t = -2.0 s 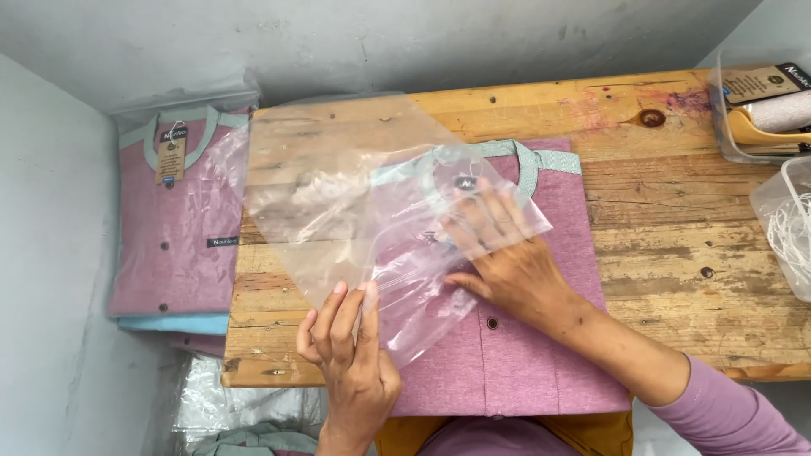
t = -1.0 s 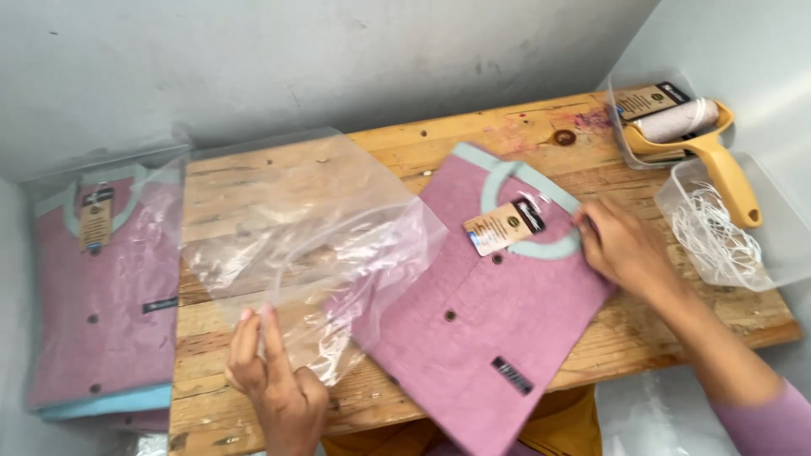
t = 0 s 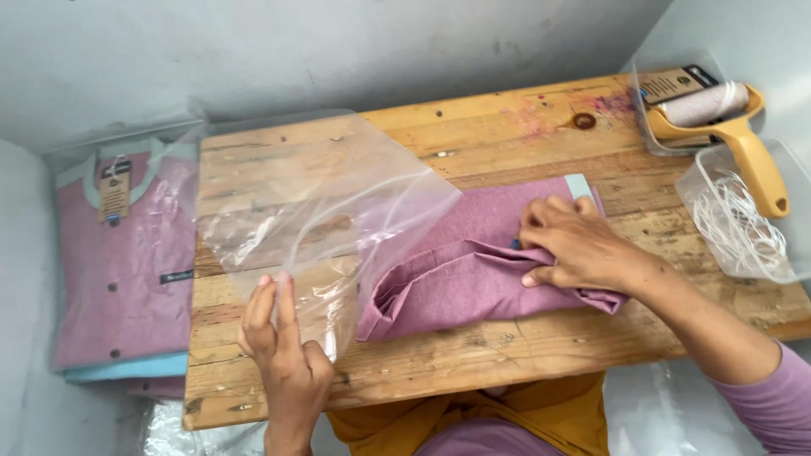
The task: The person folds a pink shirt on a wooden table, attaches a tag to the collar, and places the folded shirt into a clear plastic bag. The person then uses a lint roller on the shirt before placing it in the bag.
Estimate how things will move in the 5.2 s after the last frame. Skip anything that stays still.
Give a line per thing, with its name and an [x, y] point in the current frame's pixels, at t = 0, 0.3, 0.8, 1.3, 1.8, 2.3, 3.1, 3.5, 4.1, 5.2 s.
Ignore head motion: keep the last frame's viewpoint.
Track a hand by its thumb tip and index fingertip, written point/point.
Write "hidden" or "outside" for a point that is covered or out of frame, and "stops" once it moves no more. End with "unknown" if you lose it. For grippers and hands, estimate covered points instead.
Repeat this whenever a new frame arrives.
clear plastic zip bag: [317, 215] [314, 206] [333, 207] [351, 208] [377, 232] [403, 244] [438, 233] stops
folded pink shirt with hang tag: [482, 263] [488, 265] [536, 370] [544, 277] [433, 257] [385, 231] [407, 211] [409, 214] [410, 210] [403, 208]
left hand: [294, 349]/[281, 280] [300, 339]/[294, 272] [333, 325]/[346, 263] [380, 333]/[393, 285] [497, 361]/[520, 324] [545, 402]/[583, 363] [543, 431]/[553, 427] [251, 205]/[242, 190] [271, 169]/[258, 162] [276, 171]/[238, 155]
right hand: [524, 282]/[519, 250] [528, 297]/[512, 254] [625, 398]/[618, 387] [603, 313]/[600, 309] [502, 300]/[502, 295] [443, 266]/[431, 257] [375, 274]/[384, 216] [390, 308]/[373, 265] [377, 301]/[361, 253] [452, 239]/[465, 233]

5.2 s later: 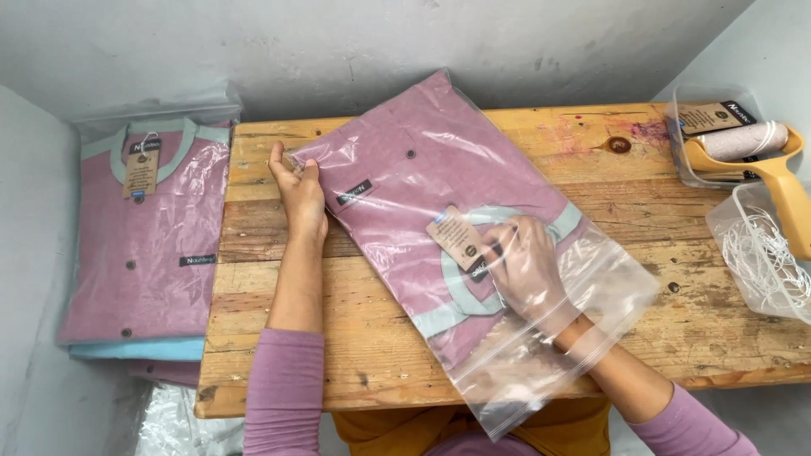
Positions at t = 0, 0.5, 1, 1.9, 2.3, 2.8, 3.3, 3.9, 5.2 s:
clear plastic zip bag: [469, 247] [466, 256] [466, 254] [461, 257] [470, 265] [464, 258] [459, 268] [448, 274] [442, 273]
folded pink shirt with hang tag: [437, 213] [447, 223] [455, 221] [454, 226] [468, 235] [471, 252] stops
left hand: [311, 164]/[275, 143] [342, 143]/[296, 105] [355, 159]/[338, 128] [433, 161]/[413, 121] [449, 283]/[433, 233] [412, 407]/[440, 381] [516, 439]/[518, 388] [483, 435]/[505, 417] [531, 413]/[526, 405]
right hand: [481, 249]/[494, 244] [478, 360]/[491, 295] [512, 429]/[488, 379] [434, 150]/[433, 115] [505, 302]/[487, 254] [536, 419]/[537, 367] [554, 406]/[550, 382] [544, 419]/[542, 415] [537, 416]/[539, 418]

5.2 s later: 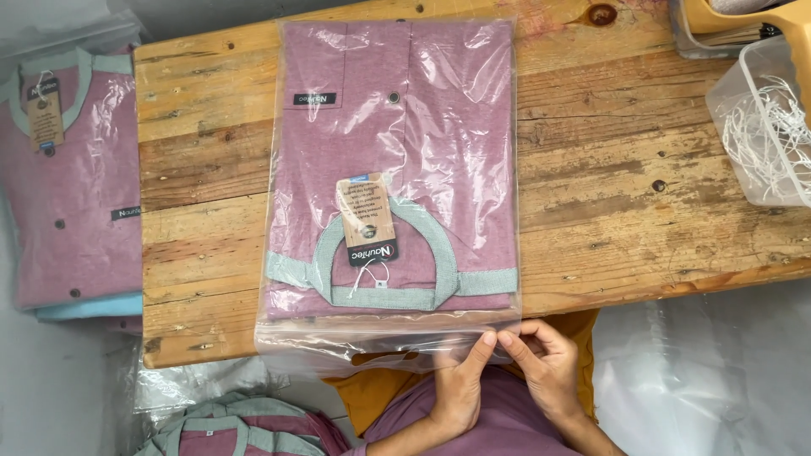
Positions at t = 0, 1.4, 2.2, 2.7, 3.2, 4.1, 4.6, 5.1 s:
clear plastic zip bag: [393, 196] [430, 227] [469, 187] [445, 219] [441, 220] [68, 195] [61, 182] [52, 170]
folded pink shirt with hang tag: [393, 171] [419, 199] [437, 181] [448, 244] [438, 248] [54, 211] [48, 197] [30, 200]
left hand: [492, 334]/[488, 327] [241, 366]/[264, 374] [321, 139]/[309, 101] [412, 288]/[384, 238] [348, 275]/[287, 238] outside [17, 302]/outside outside/[95, 455]
right hand: [502, 336]/[505, 338] [566, 342]/[566, 350] [664, 70]/[653, 81] [503, 211]/[524, 150] [516, 213]/[533, 146] [159, 53]/[135, 45] [149, 104]/[118, 92] outside/[258, 446]

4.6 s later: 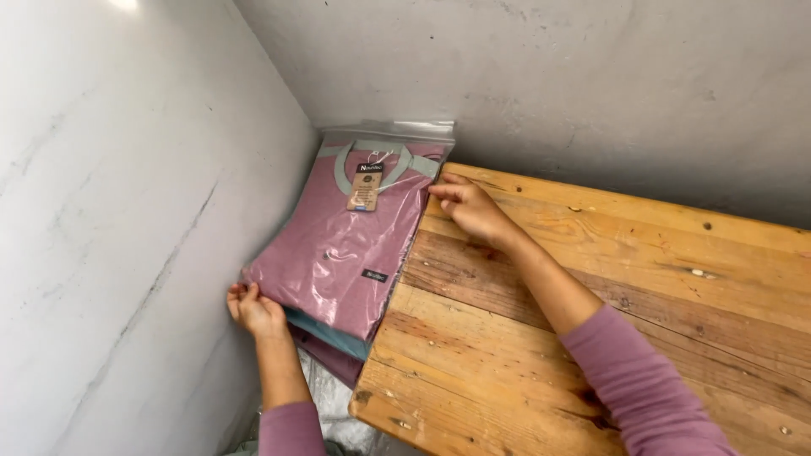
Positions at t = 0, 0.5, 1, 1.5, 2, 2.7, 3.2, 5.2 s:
clear plastic zip bag: [352, 228] [354, 156] stops
pink long-sleeved shirt without hang tag: outside outside outside outside outside [579, 390] [523, 358] [518, 354]
left hand: [255, 282]/[237, 284] [228, 436]/[228, 430] outside outside [256, 312]/[257, 308] [386, 125]/[385, 130] [442, 173]/[448, 148] [454, 273]/[455, 241]
right hand: [447, 207]/[429, 191] outside outside outside outside/[562, 454] outside/[804, 286] [626, 423]/[619, 389] outside

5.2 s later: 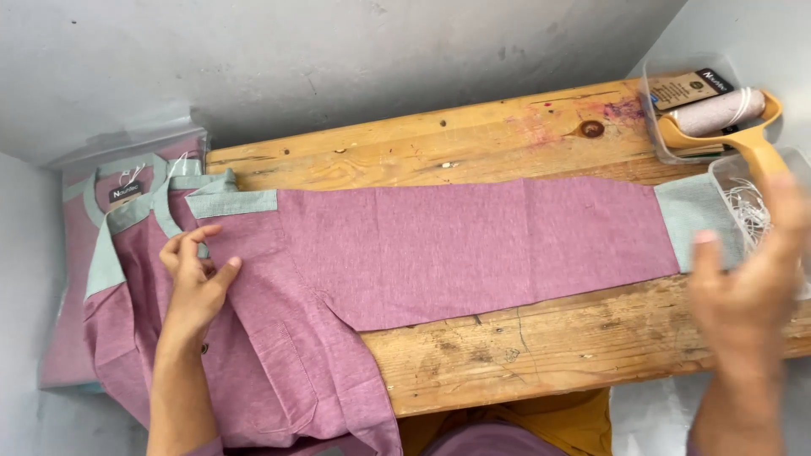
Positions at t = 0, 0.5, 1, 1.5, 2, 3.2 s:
pink long-sleeved shirt without hang tag: [285, 310] [280, 297] [256, 322] stops
yellow lint roller: [729, 129] [729, 129] [536, 182] [367, 229] [389, 219] [652, 209]
left hand: [240, 260]/[227, 229] [223, 243]/[227, 216] [218, 215]/[215, 199] [271, 235]/[257, 214] [286, 273]/[265, 220] [279, 276]/[260, 221]
right hand: [702, 226]/[758, 197] [590, 238]/[608, 196] unknown

